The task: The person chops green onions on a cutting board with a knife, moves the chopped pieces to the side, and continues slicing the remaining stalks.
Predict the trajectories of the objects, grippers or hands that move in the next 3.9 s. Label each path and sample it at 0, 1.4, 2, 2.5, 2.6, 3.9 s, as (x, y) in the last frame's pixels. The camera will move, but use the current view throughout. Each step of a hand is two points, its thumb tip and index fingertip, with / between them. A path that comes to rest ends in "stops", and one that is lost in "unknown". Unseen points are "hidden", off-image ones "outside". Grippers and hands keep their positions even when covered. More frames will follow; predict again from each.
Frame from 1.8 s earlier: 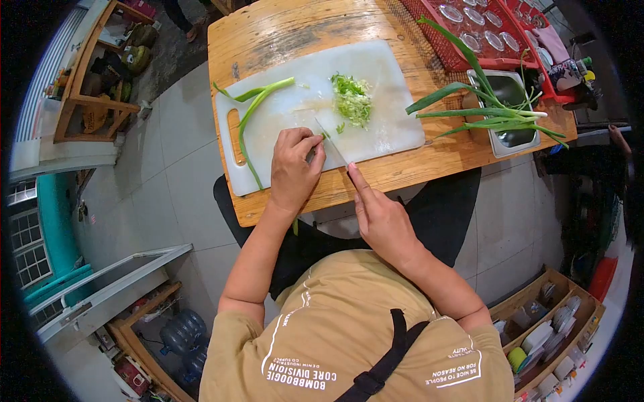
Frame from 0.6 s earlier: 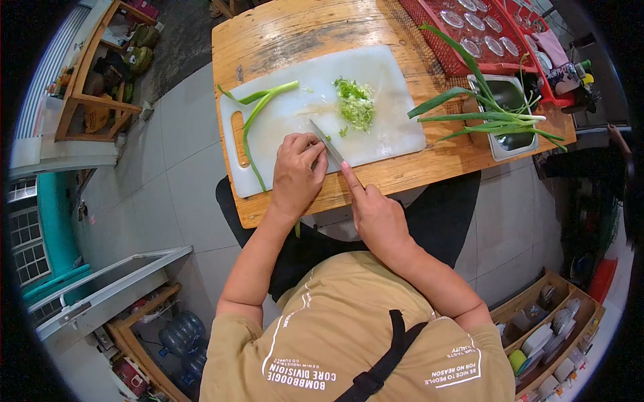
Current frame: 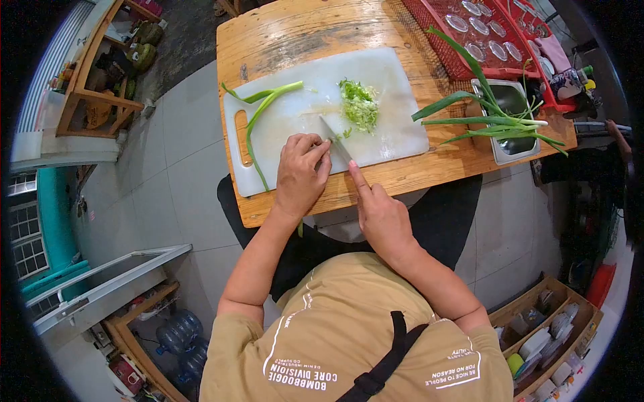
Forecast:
right hand: (360, 201)/(351, 161) (361, 203)/(352, 164) (366, 193)/(365, 155) (354, 199)/(354, 160) (352, 197)/(351, 159) (359, 204)/(355, 165)

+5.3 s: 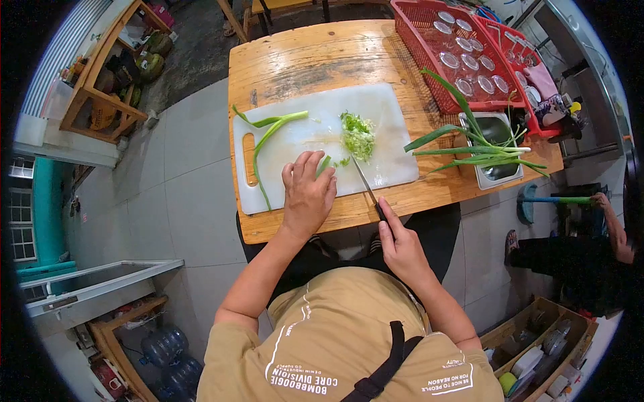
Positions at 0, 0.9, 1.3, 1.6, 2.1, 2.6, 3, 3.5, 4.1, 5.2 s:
black-handled kitchen knife: (369, 190) (365, 192) (358, 193) (353, 188) (349, 184) (345, 186) (353, 161) (357, 162) (376, 182) (372, 193)
chopped green onion pieces: (343, 162) (343, 162) (343, 162) (343, 162) (343, 162) (343, 162) (353, 150) stops
left hand: (331, 179)/(331, 165) (337, 174)/(333, 165) (327, 172)/(323, 160) (323, 172)/(321, 160) (323, 174)/(318, 161) (320, 173)/(315, 161) (322, 166)/(321, 152) (336, 176)/(354, 159) (331, 144)/(347, 132) (324, 164)/(312, 153)
right hand: (380, 224)/(382, 194) (380, 226)/(379, 197) (368, 222)/(369, 190) (364, 220)/(363, 187) (365, 213)/(361, 181) (361, 217)/(355, 187) (365, 194)/(363, 163) (369, 198)/(372, 170) (385, 209)/(391, 184) (387, 220)/(386, 207)

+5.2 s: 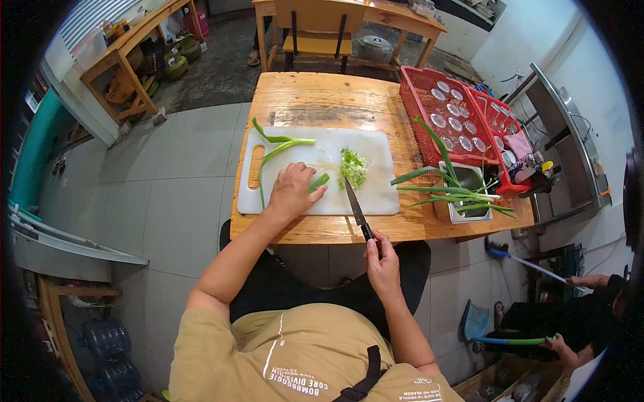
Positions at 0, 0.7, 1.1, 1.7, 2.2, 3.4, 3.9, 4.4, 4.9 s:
black-handled kitchen knife: (358, 214) (355, 203) (358, 207) (354, 209) (355, 206) (342, 208) (342, 204) stops
trimmed green onion stalk: (318, 183) (324, 179) (325, 177) (328, 188) stops
left hand: (322, 184)/(314, 172) (322, 182)/(319, 179) (318, 178)/(315, 173) (324, 187)/(325, 181) (327, 187)/(327, 184) stops
right hand: (368, 238)/(368, 230) (365, 227)/(363, 221) (368, 230)/(365, 223) (364, 234)/(365, 223) (366, 232)/(367, 222) (347, 242)/(354, 212) (344, 239)/(350, 208) stops

